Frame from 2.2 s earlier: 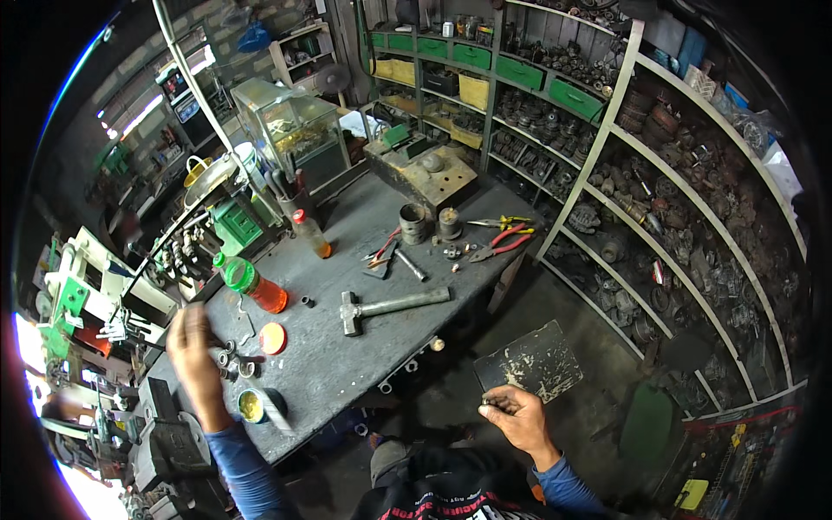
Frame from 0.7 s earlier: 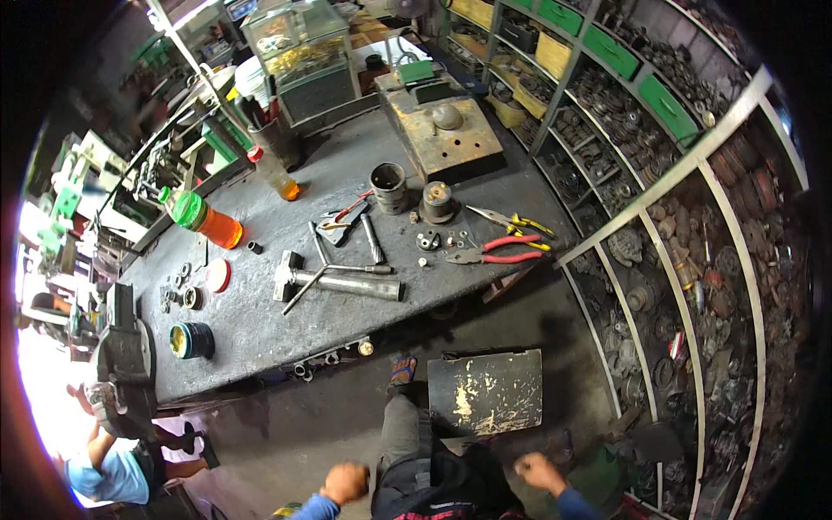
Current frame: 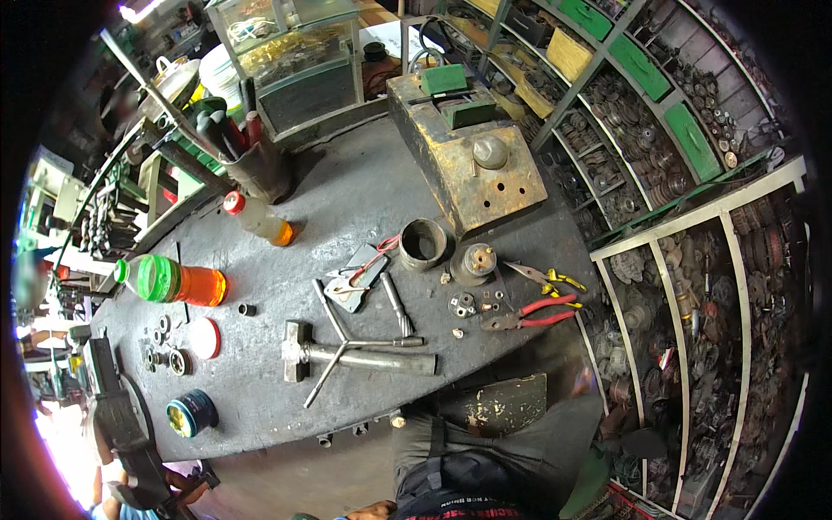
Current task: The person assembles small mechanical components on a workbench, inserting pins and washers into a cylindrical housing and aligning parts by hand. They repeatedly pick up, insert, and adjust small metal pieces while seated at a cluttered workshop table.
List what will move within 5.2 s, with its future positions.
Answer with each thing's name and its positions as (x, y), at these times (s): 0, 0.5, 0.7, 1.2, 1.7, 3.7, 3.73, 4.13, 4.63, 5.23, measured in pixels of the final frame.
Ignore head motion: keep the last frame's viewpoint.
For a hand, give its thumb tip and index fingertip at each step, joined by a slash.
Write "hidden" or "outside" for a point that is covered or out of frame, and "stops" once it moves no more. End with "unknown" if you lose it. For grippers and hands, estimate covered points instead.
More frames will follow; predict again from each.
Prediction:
red-handled pliers: (526, 316) (526, 316) (526, 316) (526, 316) (526, 316) (554, 258) (555, 251) (539, 244) (545, 250) (545, 250)
copper contact bolt: (458, 333) (458, 333) (458, 333) (458, 333) (458, 333) hidden hidden (480, 339) (489, 339) (481, 342)
left hand: (408, 502)/(414, 501) (488, 473)/(492, 469) (500, 502)/(502, 490) (476, 486)/(481, 481) (447, 450)/(445, 445) (453, 338)/(450, 324) (455, 338)/(452, 325) (478, 344)/(474, 330) (489, 344)/(478, 330) (480, 346)/(475, 336)
right hand: (549, 490)/(551, 485) (589, 402)/(584, 395) (604, 398)/(595, 392) (588, 412)/(577, 405) (576, 406)/(576, 410) (567, 276)/(574, 267) (566, 270)/(572, 260) (551, 260)/(555, 249) (500, 343)/(501, 329) (507, 337)/(508, 327)

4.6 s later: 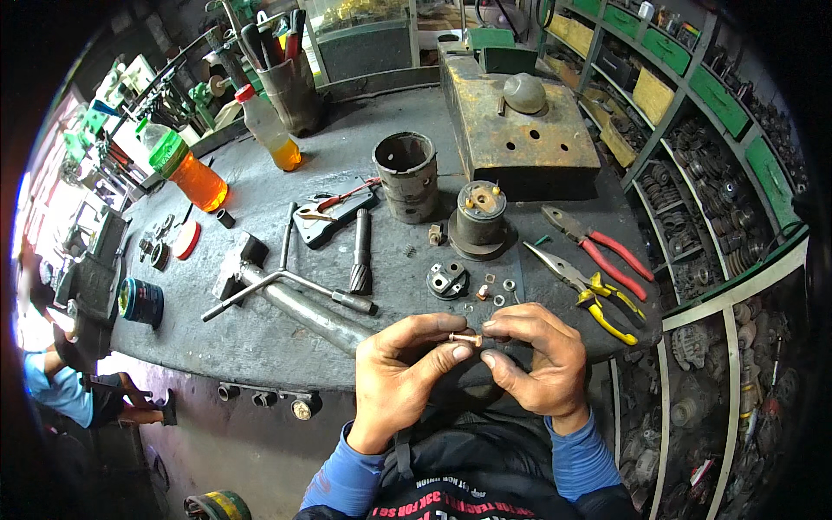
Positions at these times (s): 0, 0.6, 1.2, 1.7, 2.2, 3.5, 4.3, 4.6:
copper contact bolt: (465, 338) (453, 345) (452, 355) (473, 363) (475, 366) (443, 341) (470, 363) (492, 373)
small steel hex nut: (508, 285) (508, 285) (508, 285) (508, 285) (508, 285) (508, 285) (515, 297) (503, 369)
left hand: (466, 352)/(458, 326) (454, 354)/(451, 335) (455, 364)/(448, 341) (466, 375)/(456, 349) (476, 376)/(466, 354) (449, 350)/(458, 345) (463, 376)/(451, 355) (478, 388)/(467, 378)
right hand: (486, 359)/(490, 330) (499, 352)/(504, 331) (504, 362)/(512, 336) (482, 376)/(484, 349) (488, 380)/(491, 359) (506, 345)/(509, 318) (525, 308)/(520, 285) (506, 387)/(506, 353)

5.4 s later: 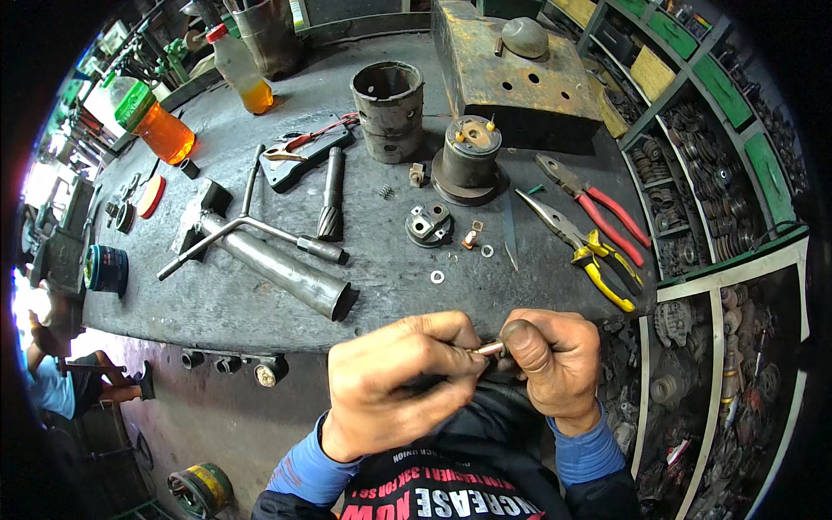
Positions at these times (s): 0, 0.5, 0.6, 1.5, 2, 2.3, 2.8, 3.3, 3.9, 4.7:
copper contact bolt: (489, 348) (485, 357) (484, 357) (477, 369) (494, 371) (501, 376) (471, 377) (461, 337) (535, 309) (528, 313)
round black solenoid cap: (429, 225) (429, 225) (429, 225) (429, 225) (429, 225) (429, 225) (429, 225) (429, 225) (429, 224) (421, 316)
small steel hex nut: (503, 347) (499, 355) (498, 357) (489, 372) (516, 368) (518, 372) (503, 372) hidden hidden (539, 272)
left hand: (470, 366)/(462, 362) (472, 372)/(465, 369) (472, 371)/(464, 367) (464, 364)/(476, 360) (486, 381)/(486, 360) (490, 385)/(490, 363) (450, 330)/(450, 397) (444, 332)/(464, 358) (425, 249)/(418, 179) (354, 306)/(416, 261)
right hand: (494, 350)/(497, 343) (488, 356)/(492, 345) (488, 359)/(490, 348) (470, 394)/(499, 361) (509, 386)/(515, 351) (518, 378)/(508, 370) (494, 384)/(506, 350) (504, 334)/(507, 292) (530, 319)/(531, 278) (549, 313)/(527, 280)

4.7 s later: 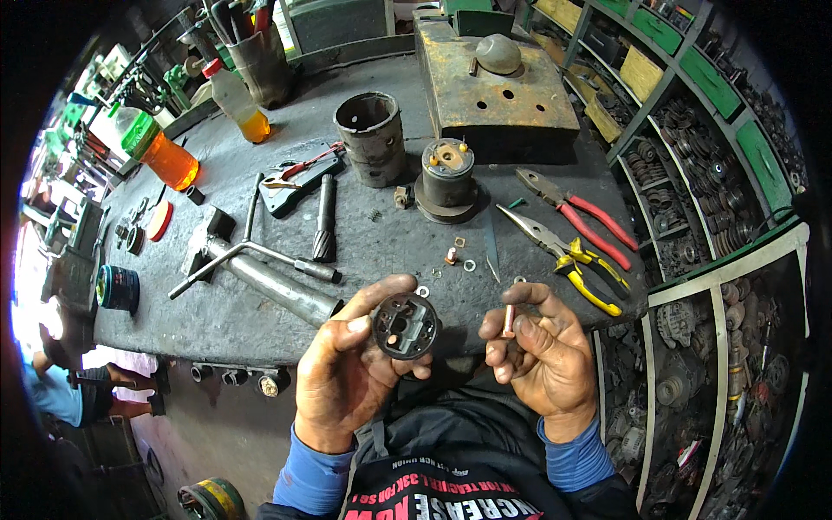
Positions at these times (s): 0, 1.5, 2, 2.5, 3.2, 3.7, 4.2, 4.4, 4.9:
copper contact bolt: (508, 321) (484, 339) (480, 343) (467, 352) (464, 360) (531, 275) (506, 285) (522, 294) (518, 303)
round black solenoid cap: (404, 326) (426, 353) (430, 359) (427, 360) (440, 368) (414, 340) (408, 360) (405, 352) (423, 350)
left hand: (342, 319)/(401, 277) (415, 367)/(424, 316) (397, 364)/(429, 321) (376, 337)/(438, 326) (398, 344)/(448, 335) (419, 354)/(410, 308) (387, 358)/(406, 323) (390, 349)/(406, 313) (371, 330)/(427, 312)
right hand: (528, 320)/(506, 289) (494, 363)/(493, 329) (489, 367)/(486, 331) (474, 374)/(473, 338) (474, 380)/(470, 349) (488, 271)/(487, 249) (520, 262)/(492, 269) (532, 278)/(504, 280) (541, 279)/(512, 298)

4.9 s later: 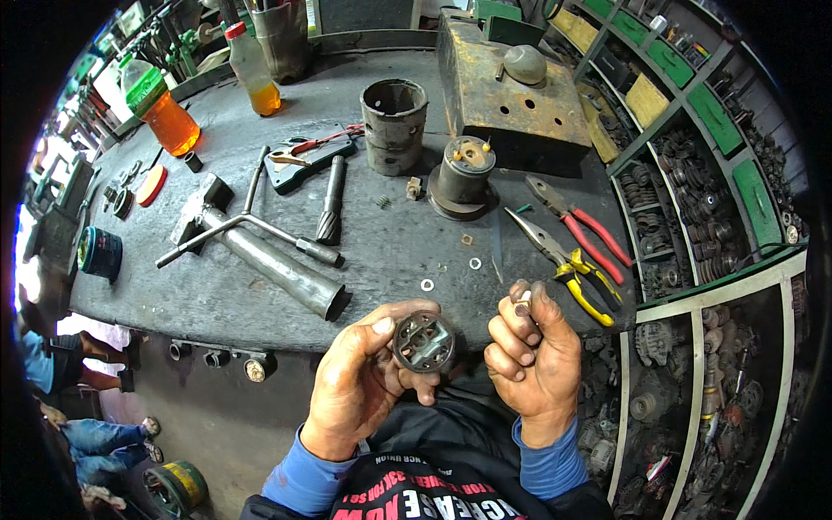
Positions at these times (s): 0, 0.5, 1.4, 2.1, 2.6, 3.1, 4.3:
copper contact bolt: (523, 304) (513, 313) (548, 359) (548, 362) (546, 358) hidden (544, 298)
copper contact bolt: hidden hidden (483, 353) (482, 355) (487, 351) (501, 339) (479, 282)
round black solenoid cap: (424, 343) (435, 342) (436, 360) (438, 360) (438, 357) (444, 352) (420, 339)
left hand: (375, 319)/(430, 306) (389, 323)/(433, 303) (478, 376)/(473, 340) (475, 367)/(474, 346) (467, 356)/(477, 336) (424, 336)/(450, 309) (389, 322)/(421, 298)
right hand: (546, 284)/(518, 298) (535, 292)/(512, 310) (501, 354)/(503, 336) (495, 359)/(499, 339) (499, 352)/(503, 335) (517, 334)/(517, 323) (523, 310)/(515, 283)

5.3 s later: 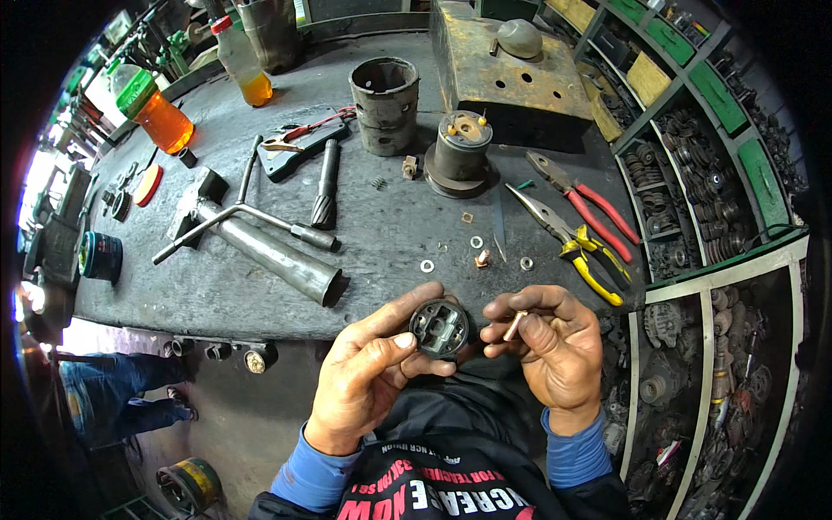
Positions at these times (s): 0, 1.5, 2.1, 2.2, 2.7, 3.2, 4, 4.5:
copper contact bolt: (515, 325) (474, 348) hidden hidden hidden hidden (461, 364) hidden
round black solenoid cap: (439, 329) (453, 337) (480, 341) (513, 342) (503, 333) (486, 345) (474, 359) (428, 360)
left hand: (407, 333)/(431, 288) (415, 334)/(447, 295) (489, 379)/(469, 292) (521, 382)/(498, 295) (507, 368)/(495, 293) (444, 350)/(486, 309) (446, 357)/(465, 321) (417, 367)/(428, 321)
right hand: (532, 319)/(514, 295) (480, 374)/(488, 343) (493, 373)/(504, 347) (521, 380)/(533, 342) (515, 371)/(532, 339) (480, 389)/(505, 351) (477, 390)/(494, 309) (535, 306)/(540, 274)

